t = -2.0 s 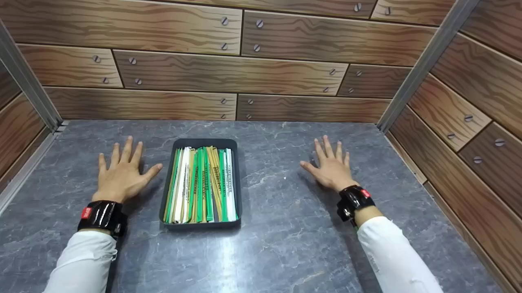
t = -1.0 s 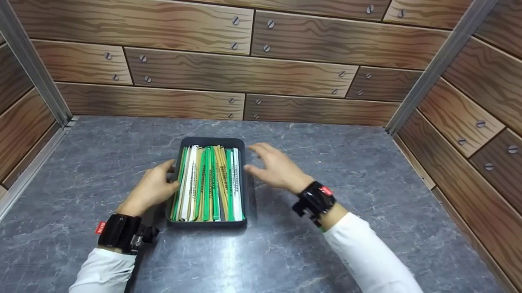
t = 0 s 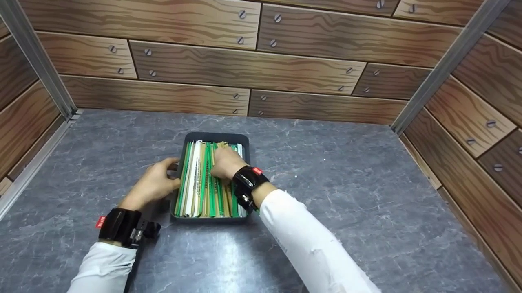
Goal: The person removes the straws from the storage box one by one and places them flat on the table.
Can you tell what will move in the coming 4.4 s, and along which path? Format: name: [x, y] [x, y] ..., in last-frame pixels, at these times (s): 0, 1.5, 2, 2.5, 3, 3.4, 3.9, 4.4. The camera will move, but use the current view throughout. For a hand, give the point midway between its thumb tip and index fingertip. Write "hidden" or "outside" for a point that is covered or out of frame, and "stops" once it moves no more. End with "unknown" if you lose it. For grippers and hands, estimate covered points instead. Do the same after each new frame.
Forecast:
white wrapped straw: hidden [271, 180] [259, 182] stops
green wrapped straw: [212, 179] [272, 176] [265, 181] [272, 186] [266, 184] stops
right hand: [228, 174] [269, 172] [266, 177] [273, 179] [271, 168] [233, 170] [225, 183] [229, 180]

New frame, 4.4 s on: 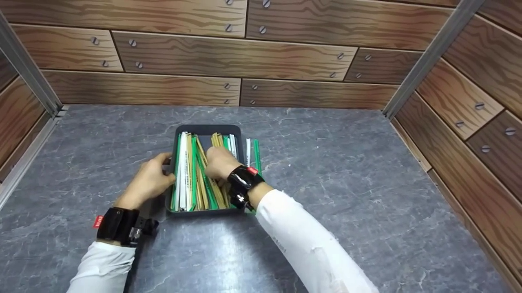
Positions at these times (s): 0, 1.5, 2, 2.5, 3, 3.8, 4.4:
brown wrapped straw: [210, 172] [271, 176] [265, 177] stops
right hand: [224, 172] [276, 173] [271, 172] [268, 169] [242, 153] [208, 176] [215, 173]

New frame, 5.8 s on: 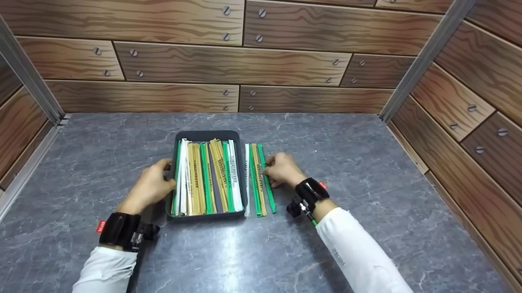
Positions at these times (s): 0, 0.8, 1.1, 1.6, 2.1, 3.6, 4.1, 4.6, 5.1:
brown wrapped straw: [210, 177] [210, 177] [210, 177] [210, 177] [209, 177] [274, 167] [272, 179] stops
right hand: [272, 172] [271, 167] [254, 153] [221, 168] [217, 176] [278, 161] [278, 172] [275, 174] [275, 168]

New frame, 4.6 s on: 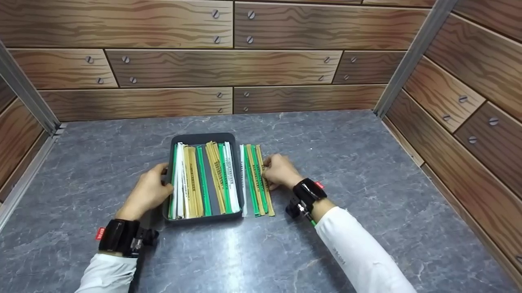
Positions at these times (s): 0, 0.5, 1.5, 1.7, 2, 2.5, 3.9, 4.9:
brown wrapped straw: [265, 180] [265, 180] [256, 171] stops
green wrapped straw: [203, 181] [203, 181] [202, 181] [203, 180] [205, 179] [207, 169] [273, 178] [268, 179]
right hand: [272, 174] [272, 167] [214, 183] [215, 184] [217, 183] [223, 175] [279, 174] [275, 167]

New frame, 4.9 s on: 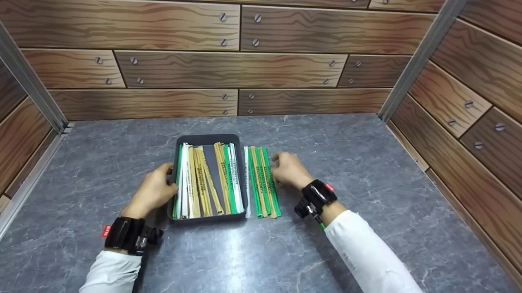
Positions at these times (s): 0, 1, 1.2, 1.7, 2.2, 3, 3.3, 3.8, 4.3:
brown wrapped straw: [210, 180] [207, 180] [209, 179] [210, 175] [231, 152] [284, 176] [282, 179] [278, 180] [276, 181]
right hand: [279, 169] [220, 185] [221, 185] [220, 185] [240, 156] [290, 176] [290, 177] [286, 179] [284, 178]

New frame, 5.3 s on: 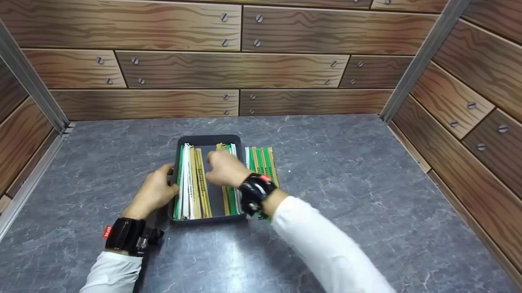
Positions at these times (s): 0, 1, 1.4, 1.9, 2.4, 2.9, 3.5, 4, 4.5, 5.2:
brown wrapped straw: [204, 182] [207, 181] [206, 172] [239, 148] [285, 167] [286, 180] [281, 182] [280, 183] [278, 175] [278, 175]
right hand: [221, 176] [217, 186] [219, 179] [246, 150] [291, 164] [291, 177] [290, 178] [289, 177] [289, 168] [217, 168]

